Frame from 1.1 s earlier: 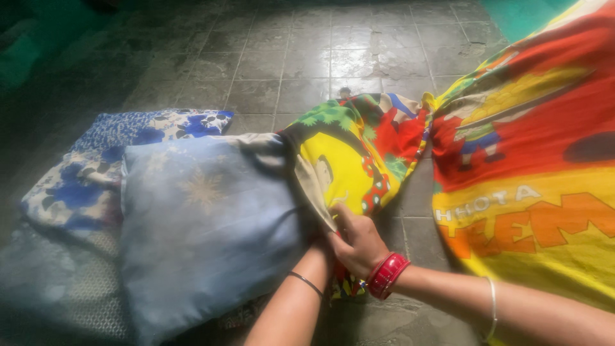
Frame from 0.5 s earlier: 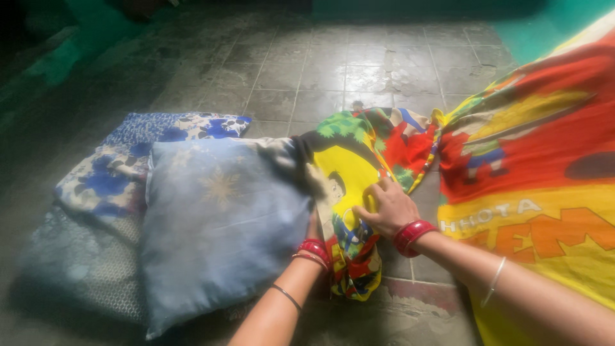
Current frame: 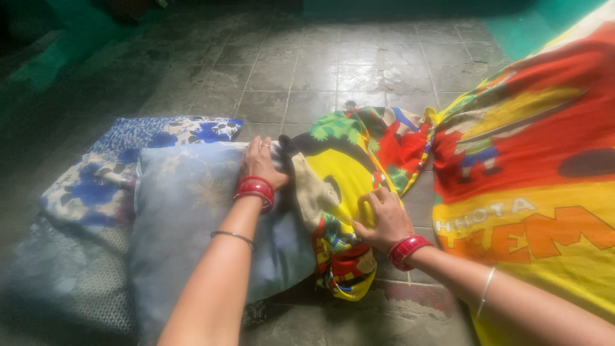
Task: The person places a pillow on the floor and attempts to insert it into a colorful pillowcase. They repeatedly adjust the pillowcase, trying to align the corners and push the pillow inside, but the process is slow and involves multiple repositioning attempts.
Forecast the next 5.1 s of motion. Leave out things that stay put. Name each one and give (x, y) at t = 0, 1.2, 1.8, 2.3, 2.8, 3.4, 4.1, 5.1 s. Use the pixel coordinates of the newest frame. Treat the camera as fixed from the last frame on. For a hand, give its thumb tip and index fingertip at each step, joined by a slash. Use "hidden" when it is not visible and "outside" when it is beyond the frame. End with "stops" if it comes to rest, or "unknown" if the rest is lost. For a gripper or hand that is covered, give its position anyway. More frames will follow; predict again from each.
pale blue printed pillow: (231, 231) (231, 226) (222, 223) (204, 195) (287, 245) (277, 242) (268, 232) (284, 244)
colorful cartoon pillowcase: (357, 183) (355, 180) (350, 168) (362, 91) (383, 169) (374, 172) (378, 170) (372, 170)
left hand: (283, 171)/(269, 139) (283, 156)/(284, 149) (283, 139)/(288, 138) (320, 161)/(321, 164) (387, 253)/(389, 248) (369, 264)/(369, 259) (350, 173)/(343, 169) (286, 190)/(259, 187)
right hand: (355, 223)/(363, 200) (357, 227)/(357, 214) (353, 234)/(356, 229) (368, 172)/(364, 169) (455, 169)/(429, 163) (422, 184)/(442, 190) (344, 205)/(349, 170) (343, 215)/(350, 177)

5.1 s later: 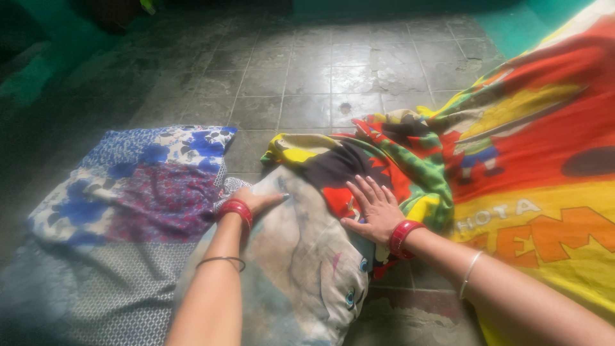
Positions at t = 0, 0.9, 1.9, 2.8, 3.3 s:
pale blue printed pillow: (283, 255) (285, 247) (280, 257) (273, 254) (269, 258)
colorful cartoon pillowcase: (373, 175) (383, 178) (390, 182) (382, 194) (370, 194)
left hand: (284, 198)/(256, 195) (296, 181)/(271, 164) (314, 223)/(311, 196) (305, 206)/(313, 189) (367, 274)/(369, 256)
right hand: (344, 222)/(350, 182) (354, 223)/(358, 212) (319, 148)/(317, 150) (286, 225)/(288, 191) (360, 193)/(371, 193)

